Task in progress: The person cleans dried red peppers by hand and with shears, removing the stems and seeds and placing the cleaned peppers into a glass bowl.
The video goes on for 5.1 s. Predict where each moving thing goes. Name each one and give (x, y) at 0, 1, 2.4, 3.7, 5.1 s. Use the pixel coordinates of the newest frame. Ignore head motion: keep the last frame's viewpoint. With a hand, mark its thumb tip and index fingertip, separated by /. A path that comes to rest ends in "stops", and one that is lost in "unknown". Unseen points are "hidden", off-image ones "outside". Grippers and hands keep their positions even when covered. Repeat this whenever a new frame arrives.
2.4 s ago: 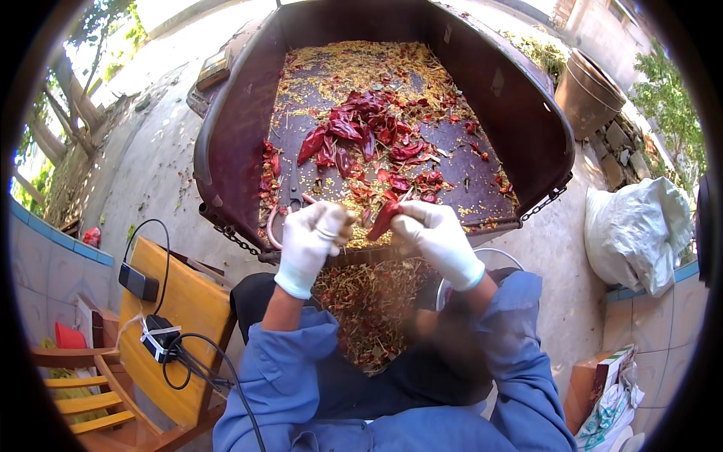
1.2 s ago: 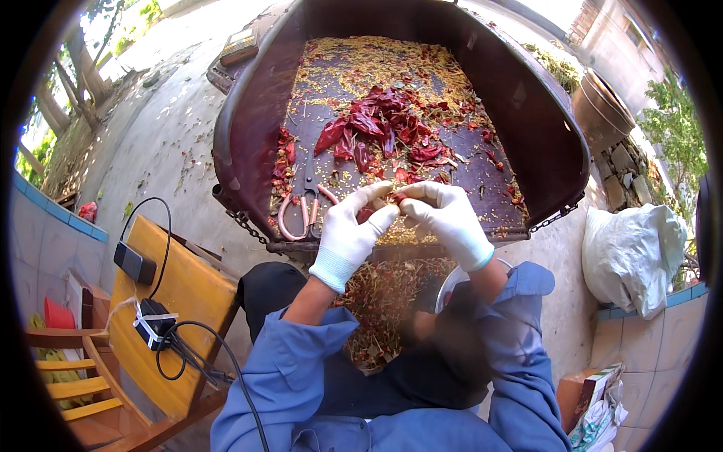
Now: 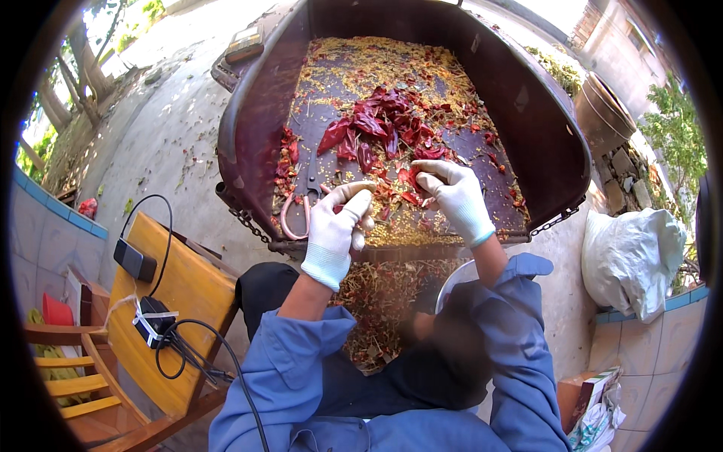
dried red pepper: (351, 215) (347, 211) (352, 226) (420, 257) hidden
left hand: (367, 195)/(372, 187) (375, 200)/(371, 179) (352, 195)/(363, 185) (434, 265)/(429, 261) (477, 239)/(481, 237)
right hand: (421, 176)/(417, 168) (399, 198)/(397, 192) (420, 160)/(426, 156) (438, 254)/(448, 245) (526, 320)/(521, 309)

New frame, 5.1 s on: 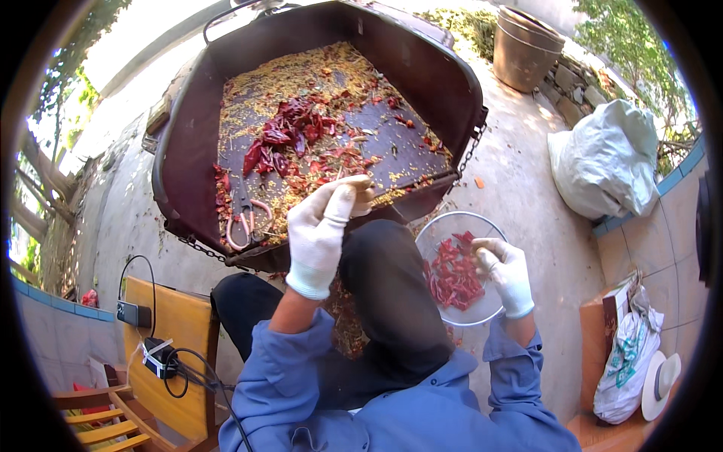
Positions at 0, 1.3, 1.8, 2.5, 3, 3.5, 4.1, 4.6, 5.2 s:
handful of red pepper scraps: hidden (328, 151) (306, 193) (299, 199) (280, 195) (275, 218) (270, 222) (281, 222) (301, 229)
left hand: (351, 188)/(366, 186) (299, 190)/(295, 171) (299, 203)/(298, 192) (296, 203)/(299, 203) (265, 197)/(278, 190) (258, 196)/(270, 186) (254, 195)/(268, 187) (266, 194)/(282, 188) (285, 193)/(305, 192)
right hand: (483, 252)/(475, 244) (336, 158)/(330, 149) (308, 196)/(304, 186) (302, 192)/(302, 189) (312, 178)/(309, 188) (412, 137)/(409, 133) (375, 165)/(373, 160) (338, 184)/(342, 178) (314, 170)/(318, 177)

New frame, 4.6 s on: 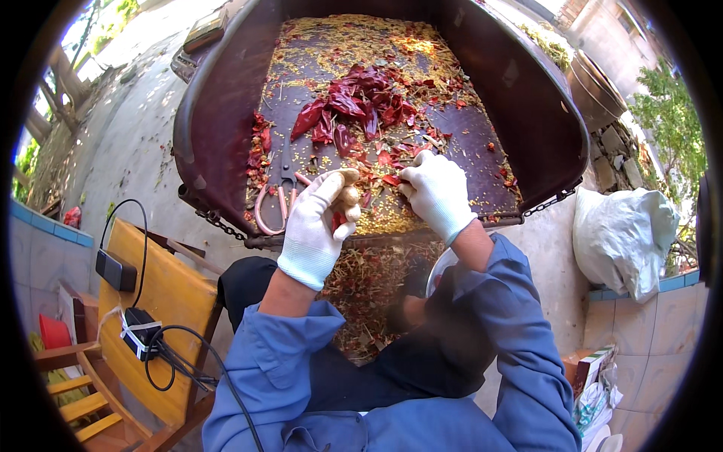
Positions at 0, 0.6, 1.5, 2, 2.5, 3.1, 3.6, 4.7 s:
handful of red pepper scraps: (338, 217) (357, 231) (339, 217) (326, 212) (319, 213) (324, 208) stops
left hand: (329, 176)/(350, 176) (351, 182)/(372, 186) (333, 183)/(349, 170) (315, 177)/(334, 172) (304, 175)/(325, 173) (306, 175)/(336, 176) (304, 176)/(333, 175) (310, 177)/(335, 175)
right hand: (404, 185)/(410, 180) (400, 170)/(396, 176) (408, 178)/(412, 171) (410, 170)/(414, 169) (400, 173)/(405, 172) (378, 150)/(380, 142) (373, 147)/(370, 144) (407, 143)/(411, 144)

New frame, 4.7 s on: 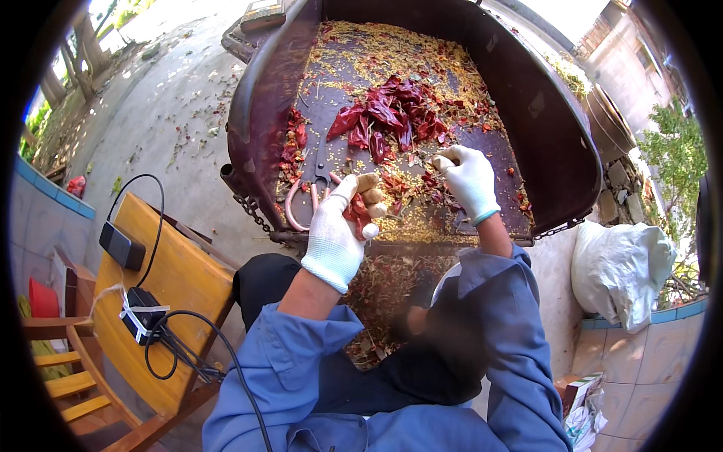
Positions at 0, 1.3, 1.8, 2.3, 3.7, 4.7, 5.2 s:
handful of red pepper scraps: (357, 212) (345, 205) (353, 212) (358, 208) (339, 204) (361, 213) (445, 251)
left hand: (348, 179)/(372, 180) (329, 172)/(355, 172) (338, 177)/(369, 178) (344, 175)/(370, 176) (326, 169)/(352, 167) (343, 178)/(376, 181) (434, 212)/(463, 222)
right hand: (437, 159)/(440, 161) (398, 203)/(400, 198) (417, 182)/(416, 171) (458, 209)/(462, 200) (453, 205)/(447, 198) (435, 206)/(438, 201) (486, 259)/(485, 245)

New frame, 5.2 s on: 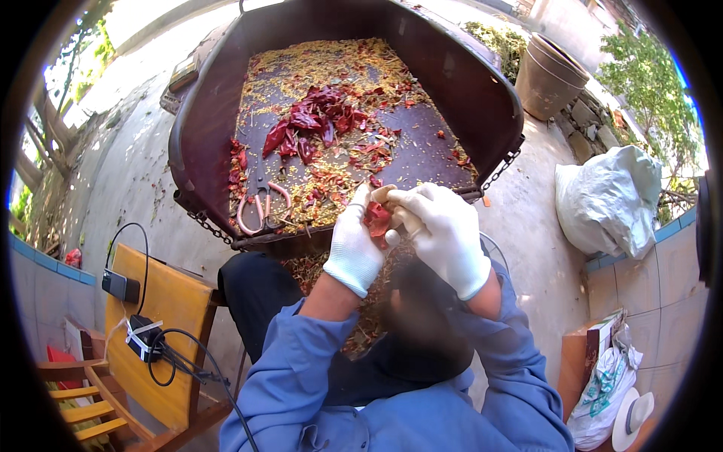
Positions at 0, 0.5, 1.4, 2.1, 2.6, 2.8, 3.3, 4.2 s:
dried red pepper: hidden hidden (331, 142) (323, 172) (321, 186) (328, 199) (329, 199) hidden
left hand: (356, 188)/(387, 189) (475, 195)/(482, 190) (272, 168)/(297, 168) (301, 176)/(315, 173) (317, 193)/(317, 179) (325, 200)/(324, 187) (266, 178)/(283, 183) (338, 207)/(337, 196)
right hand: (403, 211)/(398, 199) (503, 222)/(502, 200) (338, 147)/(325, 133) (337, 181)/(327, 162) (330, 203)/(324, 177) (330, 215)/(330, 203) (331, 206)/(322, 191) (353, 174)/(341, 188)

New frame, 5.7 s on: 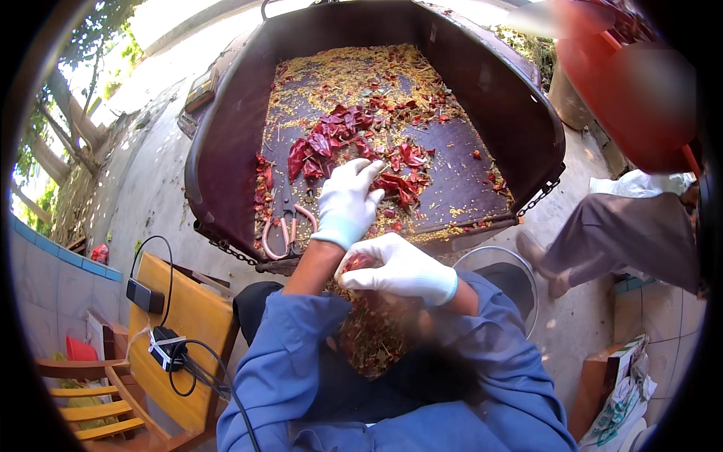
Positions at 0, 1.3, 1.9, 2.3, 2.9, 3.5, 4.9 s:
small red pepper piece with stem: hidden (355, 218) (362, 231) (350, 232) (354, 241) (346, 219) hidden
left hand: (377, 192)/(378, 166) (344, 231)/(343, 222) (356, 233)/(352, 228) (329, 217)/(342, 227) (341, 243)/(343, 229) (353, 232)/(342, 211) (418, 195)/(402, 179)
right hand: (345, 280)/(346, 280) (367, 222)/(366, 217) (361, 247)/(361, 239) (361, 236)/(358, 232) (368, 241)/(363, 240) (387, 219)/(382, 219) (441, 156)/(435, 164)

